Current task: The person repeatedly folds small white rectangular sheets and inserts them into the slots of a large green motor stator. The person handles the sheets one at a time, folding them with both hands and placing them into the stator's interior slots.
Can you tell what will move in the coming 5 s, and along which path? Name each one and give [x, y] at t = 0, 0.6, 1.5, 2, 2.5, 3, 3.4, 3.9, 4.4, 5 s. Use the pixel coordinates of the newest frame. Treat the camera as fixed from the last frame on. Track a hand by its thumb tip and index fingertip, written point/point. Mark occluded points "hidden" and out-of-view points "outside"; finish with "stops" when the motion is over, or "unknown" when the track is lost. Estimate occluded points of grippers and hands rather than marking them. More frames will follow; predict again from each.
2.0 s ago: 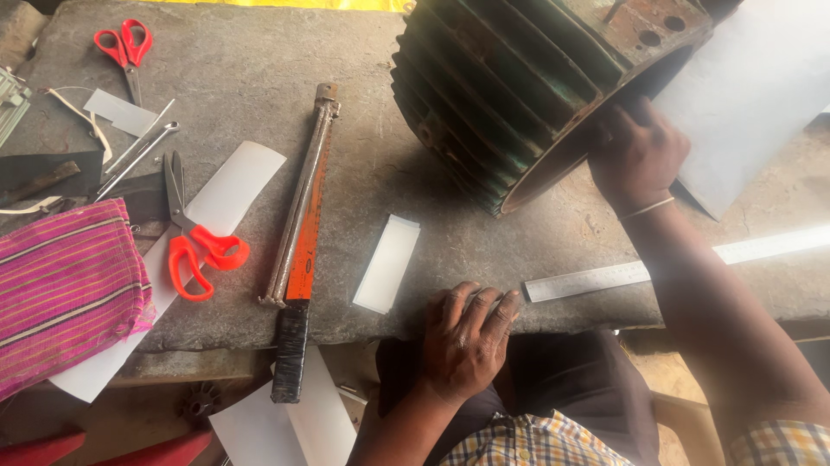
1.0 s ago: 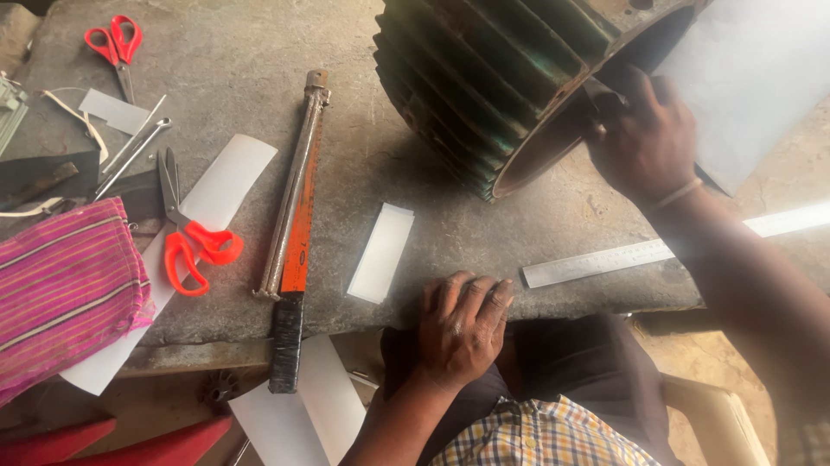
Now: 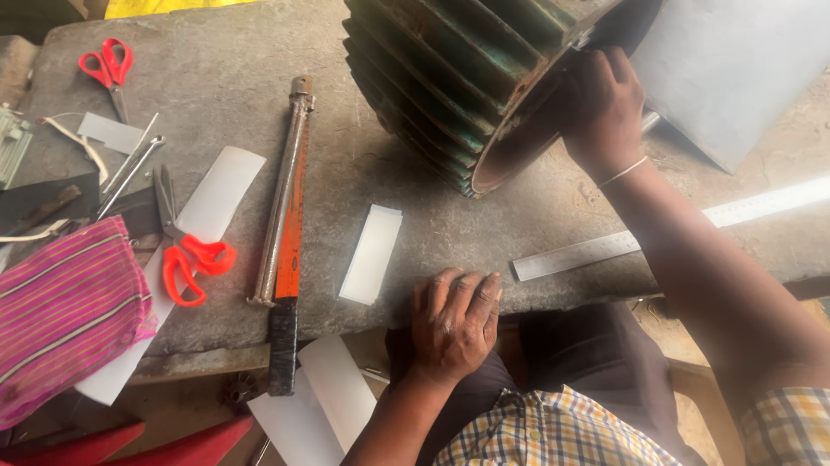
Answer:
small white rectangular sheet: [371, 254] [445, 272] [575, 397] [594, 405] [584, 406] [578, 385] [564, 378] [558, 389] [546, 402] [533, 374]
left hand: [498, 292]/[494, 273] [451, 318]/[447, 287] [566, 352]/[557, 337] [573, 361]/[568, 347] [571, 358]/[565, 350] [558, 352]/[554, 344] [549, 350]/[549, 342] [557, 362]/[557, 361] [531, 367]/[529, 367] [506, 342]/[505, 340]
right hand: [570, 78]/[570, 69] [617, 213]/[630, 204] [570, 340]/[563, 329] [581, 350]/[566, 337] [571, 349]/[561, 345] [572, 344]/[565, 343] [571, 344]/[557, 347] [574, 356]/[563, 358] [577, 381]/[565, 378] [586, 380]/[572, 372]

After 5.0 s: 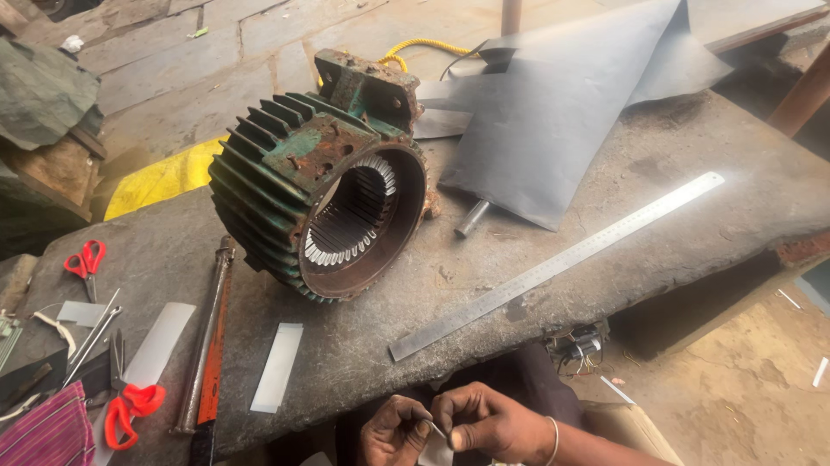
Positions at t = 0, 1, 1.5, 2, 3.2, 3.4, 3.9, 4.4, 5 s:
small white rectangular sheet: [436, 448] [459, 395] [422, 457] [425, 458] [414, 451] [414, 457] outside outside [353, 371]
long steel ruler: [565, 260] [565, 260] [565, 260] [565, 260] [565, 260] [565, 260] [565, 260] [565, 260] [561, 277]
left hand: [429, 422]/[427, 420] [406, 419]/[405, 411] [403, 423]/[402, 410] [401, 427]/[395, 415] [401, 430]/[403, 427] [397, 431]/[398, 428] [417, 444]/[420, 442] outside [387, 384]/[390, 374]
right hand: [455, 440]/[454, 436] [457, 372]/[453, 347] [418, 426]/[406, 420] [429, 423]/[419, 412] [423, 415]/[424, 419] [425, 414]/[424, 426] [437, 432]/[435, 441] [489, 453]/[486, 452] [438, 352]/[423, 324]

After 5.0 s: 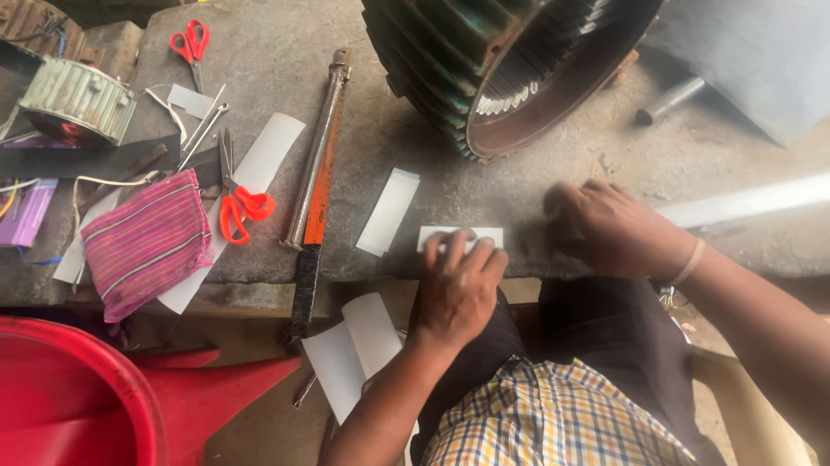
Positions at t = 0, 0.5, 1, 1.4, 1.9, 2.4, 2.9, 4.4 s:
small white rectangular sheet: [460, 239] [533, 234] [535, 241] [500, 240] [505, 239] [534, 237] [499, 243] [474, 275]
long steel ruler: [720, 207] [734, 187] [724, 186] [706, 187] [679, 181] [727, 206] [724, 204] [702, 202]
left hand: [495, 263]/[499, 254] [569, 287]/[576, 245] [565, 286]/[577, 255] [516, 286]/[537, 245] [523, 276]/[528, 241] [550, 287]/[547, 268] [548, 298]/[540, 260] [516, 293]/[517, 284]
right hand: [561, 249]/[553, 214] [611, 224]/[602, 203] [586, 226]/[571, 201] [577, 206]/[567, 195] [554, 233]/[540, 208] [593, 237]/[580, 221] [600, 224]/[587, 209] [558, 271]/[548, 241]

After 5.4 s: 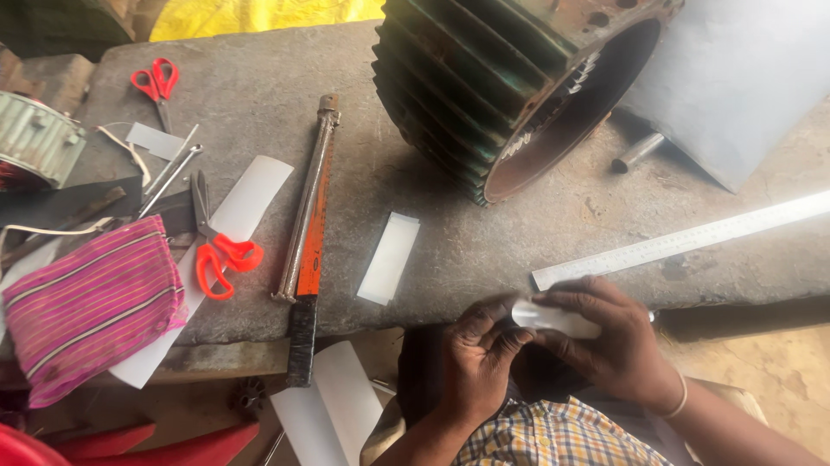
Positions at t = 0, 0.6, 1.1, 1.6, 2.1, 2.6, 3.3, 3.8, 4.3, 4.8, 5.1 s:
small white rectangular sheet: [555, 318] [598, 117] [583, 119] [588, 114] hidden hidden hidden hidden hidden hidden hidden
small white rectangular sheet: [388, 259] [388, 259] [388, 259] [388, 259] [388, 259] [388, 259] [469, 294] [573, 375] [569, 397] stops
left hand: [530, 332]/[522, 295] [527, 315]/[527, 284] [526, 314]/[528, 284] [525, 315]/[526, 285] [523, 315]/[523, 290] [522, 315]/[520, 294] [470, 330]/[467, 304] [543, 369]/[549, 347] [547, 356]/[542, 343] [550, 362]/[546, 353] [549, 363]/[542, 354]
right hand: [545, 331]/[546, 294] [591, 113]/[587, 106] [584, 120]/[581, 108] [595, 135]/[600, 136] [591, 121]/[582, 112] [565, 114]/[568, 105] [607, 234]/[615, 222] [560, 347]/[547, 328] [561, 359]/[553, 345] [561, 358]/[553, 355] [556, 353]/[548, 351]

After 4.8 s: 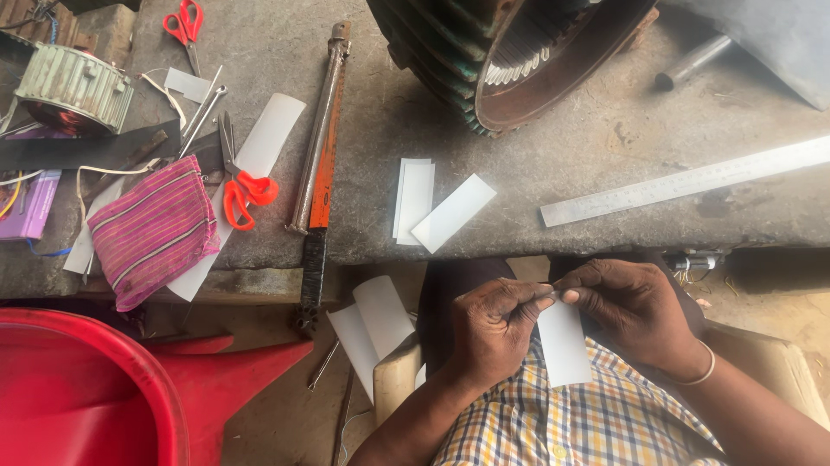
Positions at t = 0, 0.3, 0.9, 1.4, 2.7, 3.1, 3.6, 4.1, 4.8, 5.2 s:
small white rectangular sheet: [563, 340] [562, 335] [545, 325] [540, 325] [518, 313] [512, 306] [487, 290] [503, 289] [547, 338] [553, 336]
left hand: [550, 299]/[547, 290] [550, 299]/[544, 291] [540, 304]/[542, 300] [540, 305]/[542, 305] [493, 288]/[492, 282] [485, 286]/[486, 280] [480, 283]/[483, 274] [479, 286]/[482, 273] [523, 304]/[523, 290] [542, 300]/[539, 288]
right hand: [566, 296]/[560, 293] [563, 291]/[557, 289] [560, 294]/[552, 305] [561, 297]/[551, 308] [535, 294]/[528, 293] [528, 286]/[520, 280] [525, 328]/[510, 298] [536, 300]/[535, 280] [561, 309]/[548, 289] [564, 299]/[558, 294]

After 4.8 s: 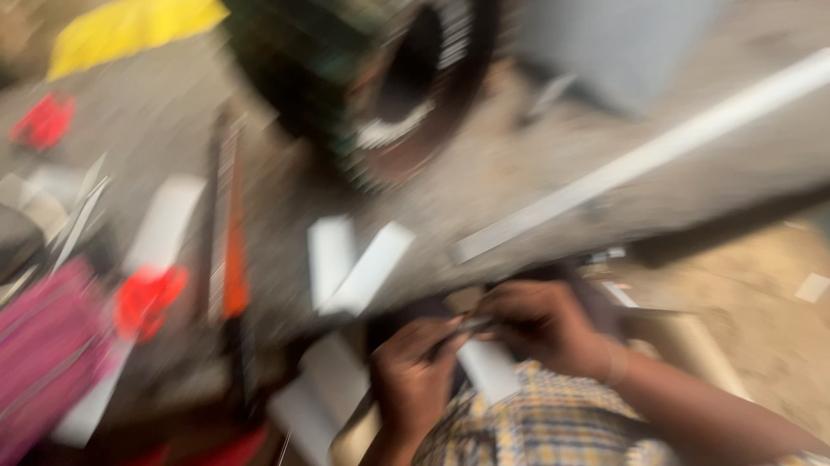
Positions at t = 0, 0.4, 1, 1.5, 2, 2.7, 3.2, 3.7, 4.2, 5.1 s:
small white rectangular sheet: [488, 368] [493, 364] [487, 352] [482, 346] [475, 350] [486, 349] [418, 282] [441, 261] [446, 266] [470, 255]
long steel ruler: [648, 155] [648, 155] [648, 155] [648, 155] [648, 155] [648, 155] [604, 185] [608, 183] [597, 175] [634, 172]
left hand: [460, 339]/[456, 325] [473, 333]/[468, 322] [472, 327]/[465, 319] [471, 330]/[468, 325] [464, 327]/[468, 326] [477, 345]/[476, 347] [466, 296]/[462, 281] [479, 294]/[481, 256] [481, 298]/[488, 265] [506, 295]/[508, 274]
right hand: [493, 335]/[478, 319] [495, 325]/[489, 321] [490, 319]/[488, 316] [494, 319]/[487, 322] [489, 317]/[482, 329] [497, 331]/[491, 335] [496, 253]/[479, 223] [496, 247]/[486, 224] [476, 229]/[460, 213] [528, 226]/[518, 223]

